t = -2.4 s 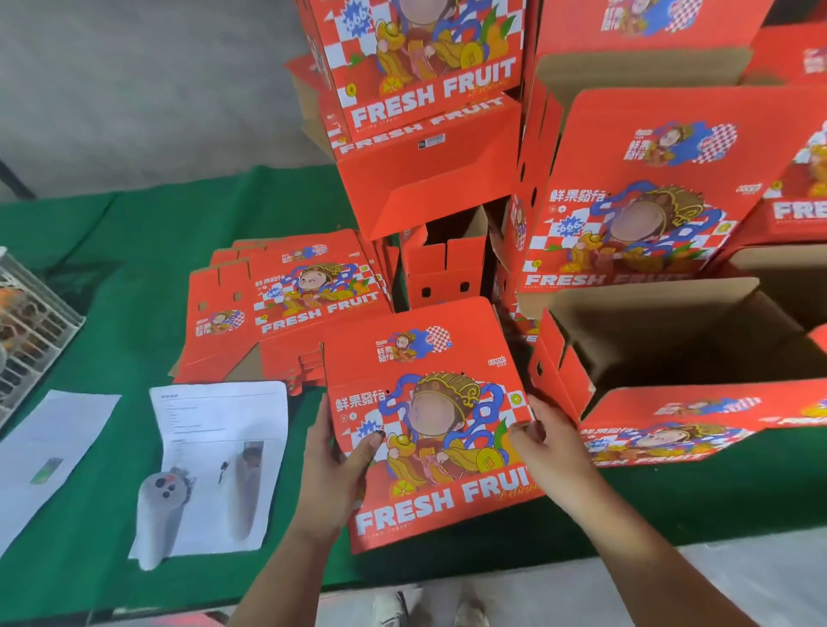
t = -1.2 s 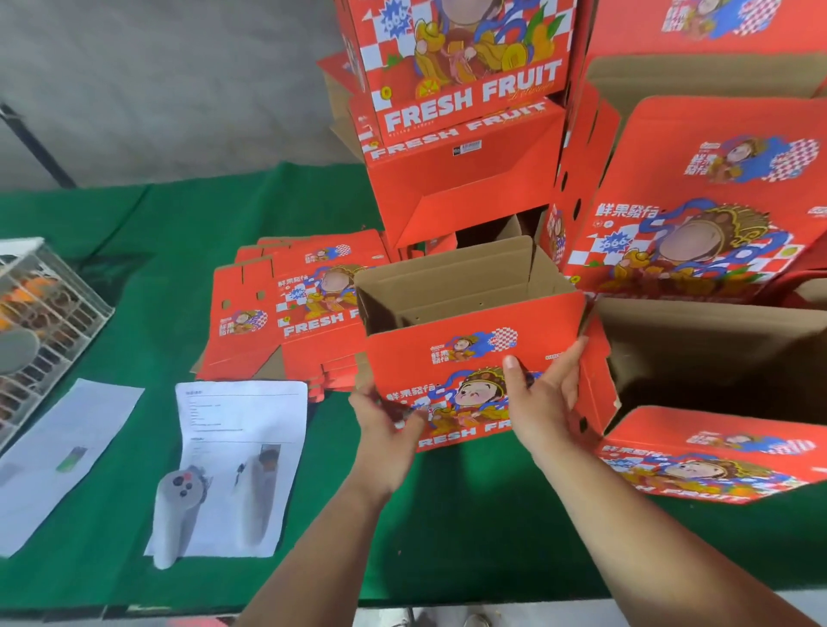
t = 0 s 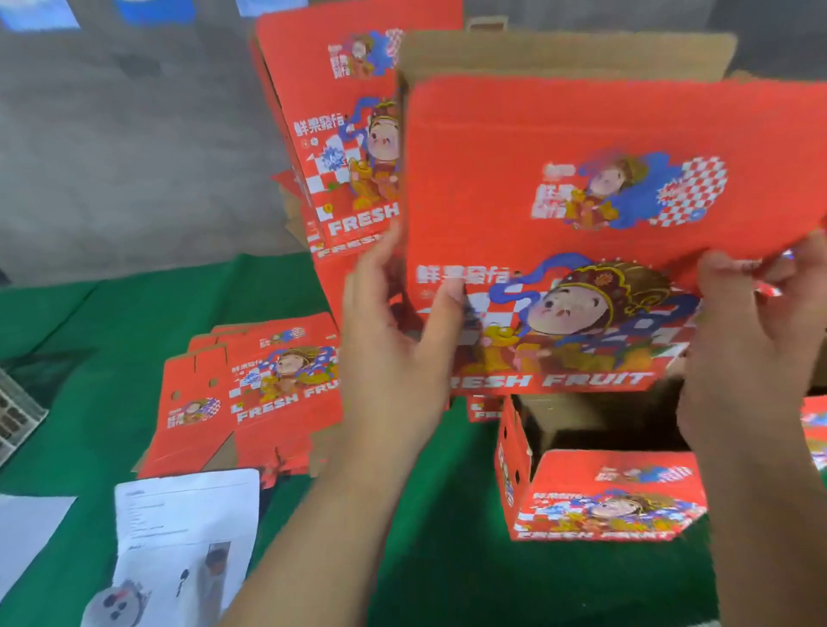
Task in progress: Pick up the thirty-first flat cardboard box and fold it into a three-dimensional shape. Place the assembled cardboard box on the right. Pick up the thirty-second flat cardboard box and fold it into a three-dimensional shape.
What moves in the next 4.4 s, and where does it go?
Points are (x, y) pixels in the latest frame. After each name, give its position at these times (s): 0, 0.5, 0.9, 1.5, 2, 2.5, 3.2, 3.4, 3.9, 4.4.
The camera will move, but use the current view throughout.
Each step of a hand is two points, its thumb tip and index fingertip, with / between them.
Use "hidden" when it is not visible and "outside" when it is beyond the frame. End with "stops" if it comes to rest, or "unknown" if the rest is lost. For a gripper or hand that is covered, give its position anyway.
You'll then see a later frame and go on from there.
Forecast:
red Fresh Fruit cardboard box: (594, 239) (664, 294) (528, 309) stops
red Fresh Fruit cardboard box: (256, 394) (256, 394) (256, 394) (256, 394) (250, 387) (231, 374) (170, 350) (202, 385) (250, 413) (258, 407)
left hand: (450, 286)/(402, 232) (535, 357)/(523, 315) (385, 383)/(395, 372) (194, 409)/(198, 407) (196, 417)/(172, 422) (143, 380)/(150, 385) (35, 361)/(110, 362) (55, 371)/(130, 372) (122, 406)/(180, 393) (83, 431)/(165, 407)
right hand: (713, 256)/(767, 231) (565, 388)/(632, 358) (408, 418)/(401, 381) (292, 401)/(299, 381) (313, 387)/(341, 363) (317, 362)/(333, 363) (258, 353)/(260, 342) (284, 350)/(292, 344) (341, 383)/(343, 354) (380, 347)/(355, 353)

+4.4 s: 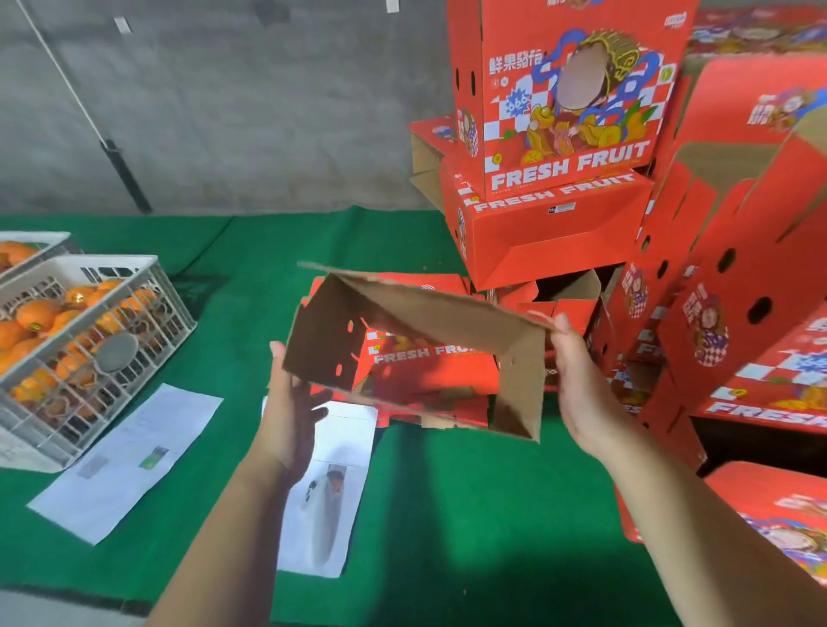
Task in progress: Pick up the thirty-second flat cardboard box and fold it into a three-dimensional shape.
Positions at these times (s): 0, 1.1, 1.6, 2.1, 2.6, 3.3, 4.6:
red Fresh Fruit cardboard box: (420, 352) (547, 393) (514, 402) (482, 400) (448, 395) (478, 393) (476, 393)
left hand: (276, 344)/(329, 336) (521, 394)/(540, 410) unknown
right hand: (555, 312)/(517, 315) (663, 387)/(638, 368) (619, 325)/(612, 309) (562, 367)/(574, 327) (533, 376)/(529, 376) (556, 357)/(559, 367) (523, 369)/(535, 333)

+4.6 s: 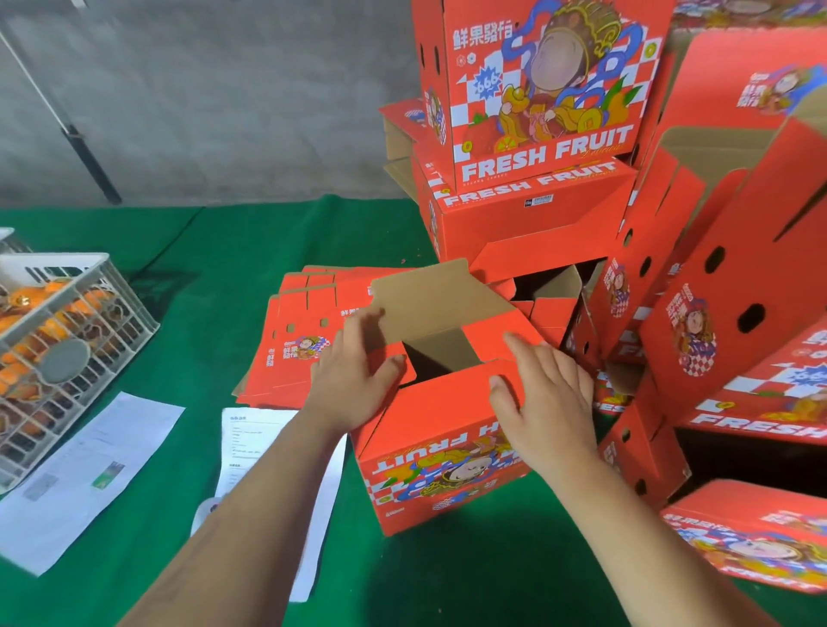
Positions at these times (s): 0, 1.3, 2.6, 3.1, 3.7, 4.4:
red Fresh Fruit cardboard box: (446, 407) (461, 425) (474, 449) (460, 417) (508, 419) (524, 410)
left hand: (401, 354)/(379, 311) (433, 392)/(393, 331) (368, 394)/(404, 405) (363, 411)/(358, 399) (423, 456)/(409, 436) (448, 470)/(439, 464)
right hand: (497, 379)/(510, 338) (481, 390)/(517, 321) (567, 382)/(577, 389) (570, 466)/(554, 405) (572, 446)/(606, 414) (526, 470)/(569, 419)

